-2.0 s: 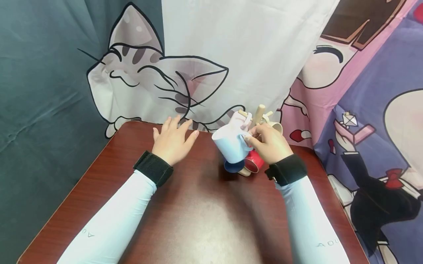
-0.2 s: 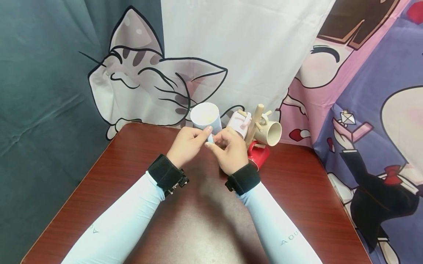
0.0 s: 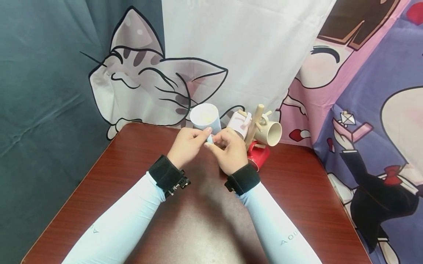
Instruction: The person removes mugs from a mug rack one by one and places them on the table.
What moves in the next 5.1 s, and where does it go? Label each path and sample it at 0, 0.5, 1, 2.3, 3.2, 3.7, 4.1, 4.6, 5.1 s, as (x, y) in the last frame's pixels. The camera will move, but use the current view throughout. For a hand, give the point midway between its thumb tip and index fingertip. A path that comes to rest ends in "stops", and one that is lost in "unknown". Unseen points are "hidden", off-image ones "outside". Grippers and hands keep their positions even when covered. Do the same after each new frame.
light blue mug: (206, 120) (206, 115) (189, 118) (148, 131) (148, 138) stops
left hand: (201, 139) (204, 130) (180, 132) (139, 139) (139, 144) (139, 144) (135, 143) (149, 128) (177, 128)
right hand: (204, 144) (200, 141) (222, 131) (227, 137) (228, 140) (231, 141) (236, 140) (242, 139) (250, 140)

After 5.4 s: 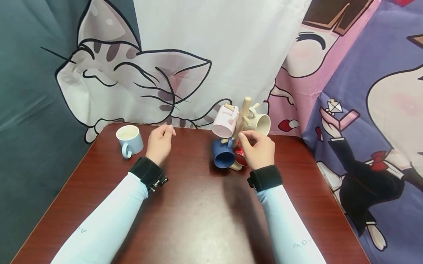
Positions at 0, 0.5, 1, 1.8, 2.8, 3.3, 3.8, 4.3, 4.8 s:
pink mug: (225, 121) (225, 121) (222, 120) (219, 117) (212, 120) (209, 132) (198, 128) (190, 127) (188, 127)
left hand: (166, 130) (158, 134) (155, 135) (151, 137) (153, 136) (161, 136) (178, 131) (187, 135) (190, 134)
right hand: (234, 132) (227, 119) (228, 111) (222, 111) (220, 123) (217, 136) (204, 137) (196, 141) (188, 147)

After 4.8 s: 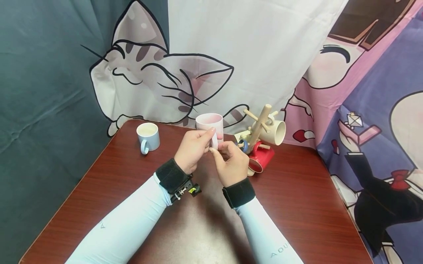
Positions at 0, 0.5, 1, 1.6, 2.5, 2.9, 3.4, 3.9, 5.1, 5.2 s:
pink mug: (210, 128) (211, 125) (205, 117) (192, 120) (180, 130) (179, 134) (177, 136) (176, 127) stops
left hand: (212, 135) (212, 135) (202, 133) (183, 134) (169, 140) (168, 143) (166, 146) (163, 143) (184, 129) (184, 129)
right hand: (210, 147) (207, 147) (215, 140) (233, 132) (246, 131) (250, 132) (252, 133) (257, 132) (261, 106) (261, 106)

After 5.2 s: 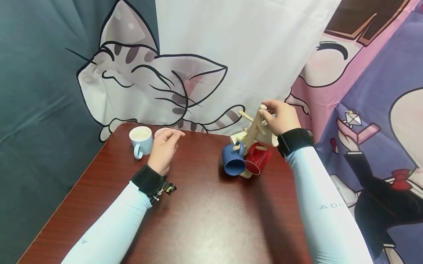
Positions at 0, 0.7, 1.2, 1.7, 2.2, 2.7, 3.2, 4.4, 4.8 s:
beige mug: (268, 134) (268, 134) (265, 134) (264, 137) (262, 140) (263, 142) (267, 143) (265, 143) (263, 143)
red mug: (258, 160) (258, 160) (257, 158) (253, 161) (248, 161) (244, 160) (248, 164) stops
left hand: (177, 133) (176, 136) (175, 137) (175, 137) (175, 139) (175, 138) (178, 130) (183, 127) (181, 130)
right hand: (257, 107) (257, 108) (257, 107) (256, 106) (255, 106) (253, 107) (268, 111) (264, 124) (261, 126)

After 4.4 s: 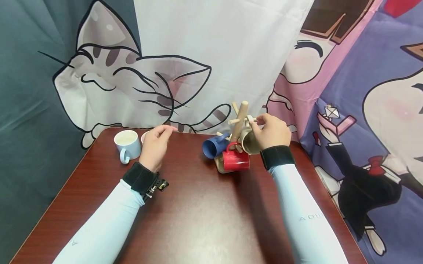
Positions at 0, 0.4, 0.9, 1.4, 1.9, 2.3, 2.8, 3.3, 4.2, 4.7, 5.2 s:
beige mug: (251, 140) (250, 141) (249, 140) (256, 140) (265, 143) (264, 147) (239, 160) (214, 165) (204, 166) (203, 173) (202, 152)
left hand: (169, 128) (167, 132) (165, 134) (166, 134) (170, 134) (172, 135) (178, 136) (188, 137) (196, 149) (197, 160) (193, 153)
right hand: (249, 121) (247, 124) (248, 123) (257, 124) (268, 128) (268, 134) (245, 146) (216, 150) (201, 152) (197, 157) (205, 146)

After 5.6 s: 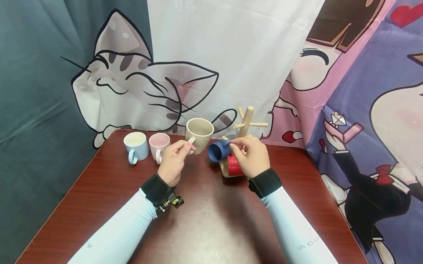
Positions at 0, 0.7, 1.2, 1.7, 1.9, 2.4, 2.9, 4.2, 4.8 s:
beige mug: (199, 136) (191, 137) (187, 139) (186, 142) stops
left hand: (188, 146) (183, 147) (182, 148) (180, 150) (181, 150) (180, 153) (178, 155) (168, 144) (168, 145)
right hand: (226, 143) (230, 146) (235, 148) (242, 149) stops

